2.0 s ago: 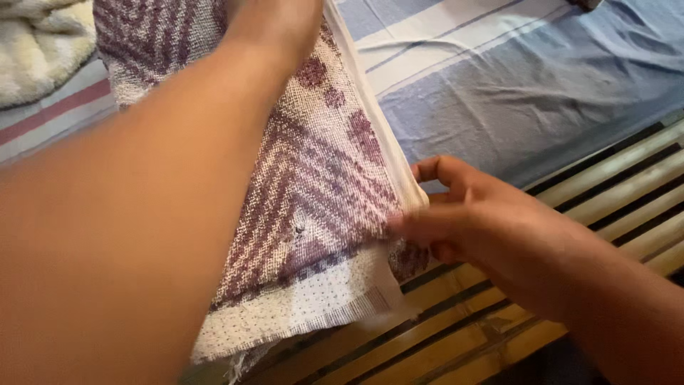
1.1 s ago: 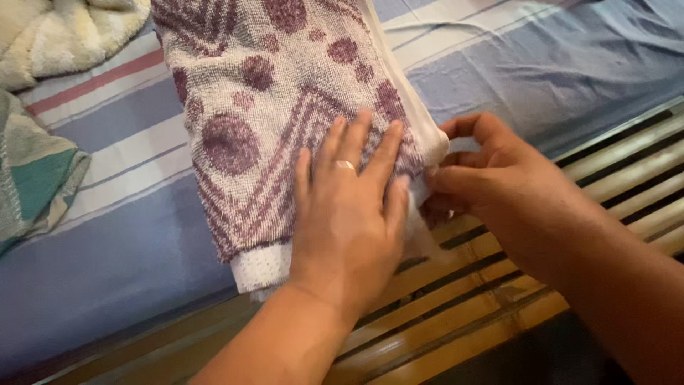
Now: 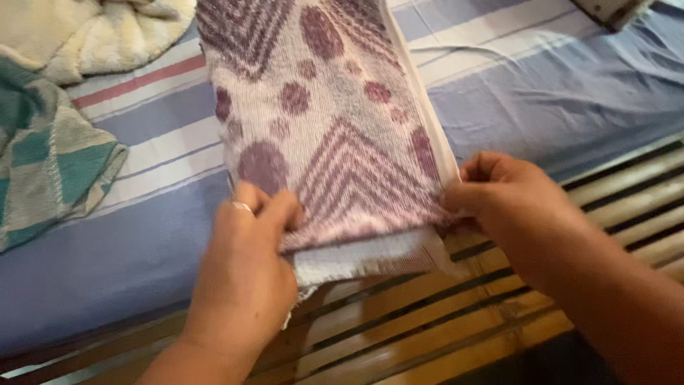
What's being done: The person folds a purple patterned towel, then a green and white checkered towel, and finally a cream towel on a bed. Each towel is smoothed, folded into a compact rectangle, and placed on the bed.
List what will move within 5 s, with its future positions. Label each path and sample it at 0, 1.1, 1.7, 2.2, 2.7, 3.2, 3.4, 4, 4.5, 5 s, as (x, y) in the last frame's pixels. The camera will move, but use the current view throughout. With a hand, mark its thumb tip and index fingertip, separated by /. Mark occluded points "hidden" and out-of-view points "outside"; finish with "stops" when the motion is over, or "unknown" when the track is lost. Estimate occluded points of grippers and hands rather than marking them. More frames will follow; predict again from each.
purple patterned towel: (326, 118) (358, 136) (363, 134) (346, 139) (365, 150) (498, 23) outside outside outside outside
left hand: (271, 249)/(294, 219) (297, 47)/(261, 0) (290, 57)/(222, 19) (285, 153)/(219, 135) (317, 117)/(302, 97) outside outside outside outside outside
right hand: (444, 186)/(449, 188) (313, 44)/outside (314, 86)/(316, 25) (346, 118)/(347, 72) (372, 110)/(380, 61) outside outside outside outside outside

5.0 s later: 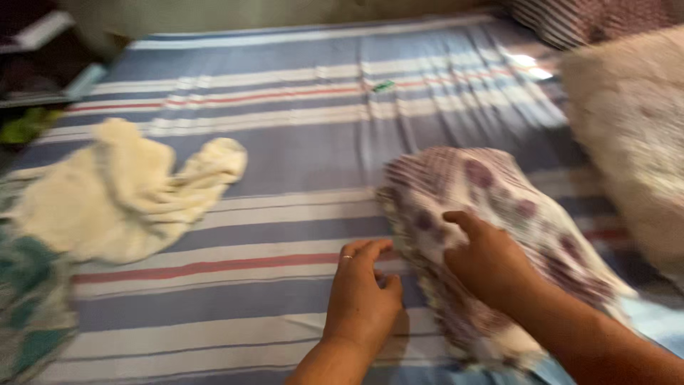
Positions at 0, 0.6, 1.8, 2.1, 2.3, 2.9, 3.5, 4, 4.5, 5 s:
green and white checkered towel: (30, 299) (30, 299) (56, 252) (59, 256) (135, 258) (27, 276) (115, 262) (70, 237) (47, 236) (86, 208)
left hand: (394, 278)/(390, 238) (53, 311)/(61, 284) (6, 244)/(37, 246) (4, 222)/(34, 229) outside (49, 195)/(102, 223) (26, 218)/(42, 194) outside outside outside
right hand: (449, 260)/(448, 221) (61, 324)/(79, 283) (124, 280)/(153, 238) (120, 269)/(112, 240) (215, 214)/(212, 207) (91, 192)/(139, 196) (92, 131)/(147, 144) outside/(38, 141) outside (50, 25)/(67, 41)

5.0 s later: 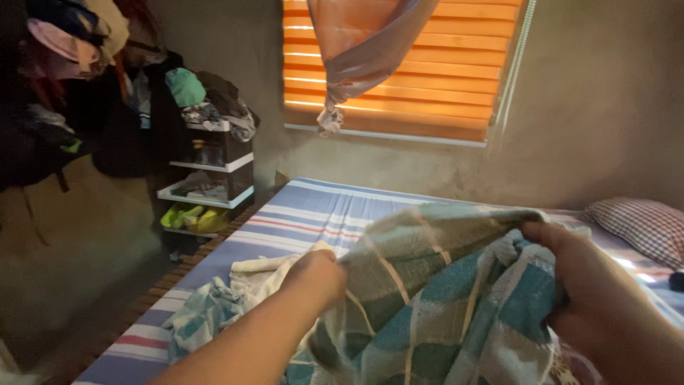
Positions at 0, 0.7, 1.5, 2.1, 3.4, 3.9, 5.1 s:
green and white checkered towel: (438, 305) outside outside outside outside (320, 339) (225, 356)
left hand: (355, 266)/(352, 271) (496, 261)/(498, 285) (656, 260)/(635, 264) (648, 354)/(644, 341) (235, 321)/(198, 322) (192, 292)/(212, 284) (104, 346)/(127, 301)
right hand: (524, 222)/(502, 222) outside outside outside (281, 366)/(294, 343) (261, 367)/(270, 341) outside/(179, 355)

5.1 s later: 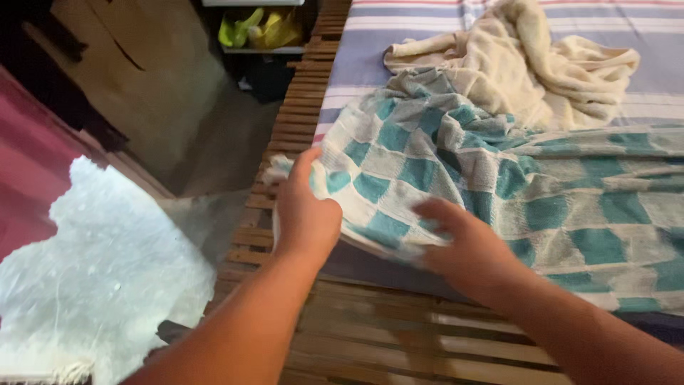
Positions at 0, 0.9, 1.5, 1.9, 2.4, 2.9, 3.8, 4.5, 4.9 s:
green and white checkered towel: (513, 198) (561, 220) outside outside outside outside outside outside outside
left hand: (324, 202)/(321, 148) (398, 132)/(404, 133) (553, 89)/(545, 91) outside outside outside outside outside outside
right hand: (419, 254)/(410, 205) (547, 168)/(517, 180) outside outside outside outside outside outside outside

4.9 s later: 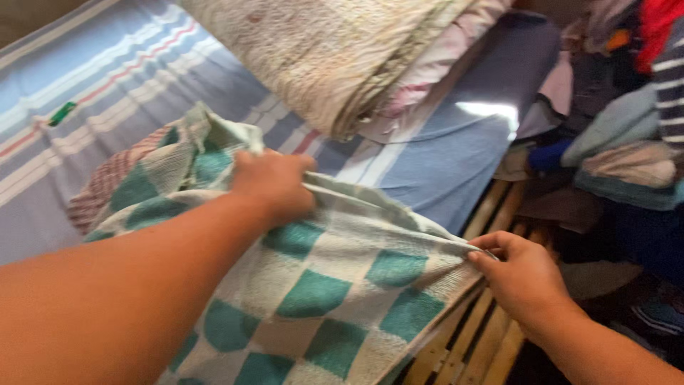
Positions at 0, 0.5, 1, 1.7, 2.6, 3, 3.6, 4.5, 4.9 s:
green and white checkered towel: (289, 283) (269, 297) (238, 301) (227, 283) (208, 288) (208, 286) (195, 283) (165, 282) (177, 287)
left hand: (309, 195)/(310, 182) (233, 192)/(226, 175) (180, 187)/(190, 164) (131, 168)/(140, 131) (93, 128)/(102, 123) (145, 230)/(132, 212) (78, 123)/(95, 137) (69, 153)/(42, 134) (104, 185)/(88, 172)
right hand: (470, 256)/(470, 252) (398, 232)/(399, 216) (235, 224)/(218, 179) (170, 217)/(167, 201) (172, 156)/(169, 140) (173, 162)/(177, 137) (89, 183)/(107, 142) (99, 145)/(106, 152) (120, 145)/(121, 159)

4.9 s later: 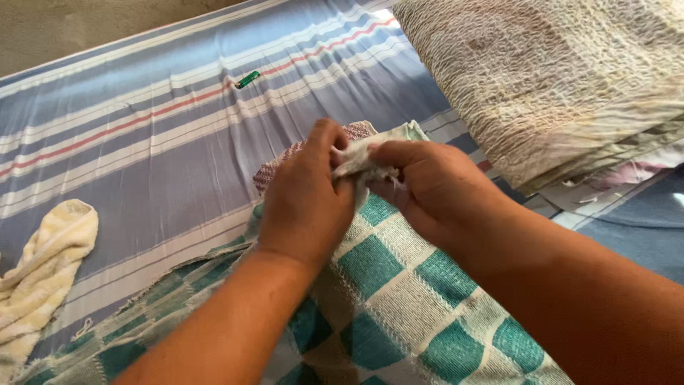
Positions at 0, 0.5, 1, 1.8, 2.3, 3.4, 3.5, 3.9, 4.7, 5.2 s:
green and white checkered towel: (379, 299) (365, 304) (371, 311) (342, 343) (334, 329) (319, 345) (320, 347) (330, 345) (316, 369) outside
left hand: (348, 173)/(341, 156) (319, 213)/(313, 195) (336, 216)/(332, 215) (257, 274)/(252, 263) (234, 266)/(226, 254) (165, 294)/(159, 280) (180, 316)/(180, 304) (176, 361)/(184, 308) (41, 356)/(65, 334) outside/(44, 369)
right hand: (382, 142)/(367, 153) (423, 122)/(418, 134) (433, 141)/(433, 152) (323, 252)/(303, 244) (330, 240)/(311, 239) (352, 203)/(351, 190) (358, 224)/(355, 216) (369, 251)/(359, 235) (397, 179)/(396, 180) (420, 182)/(424, 179)

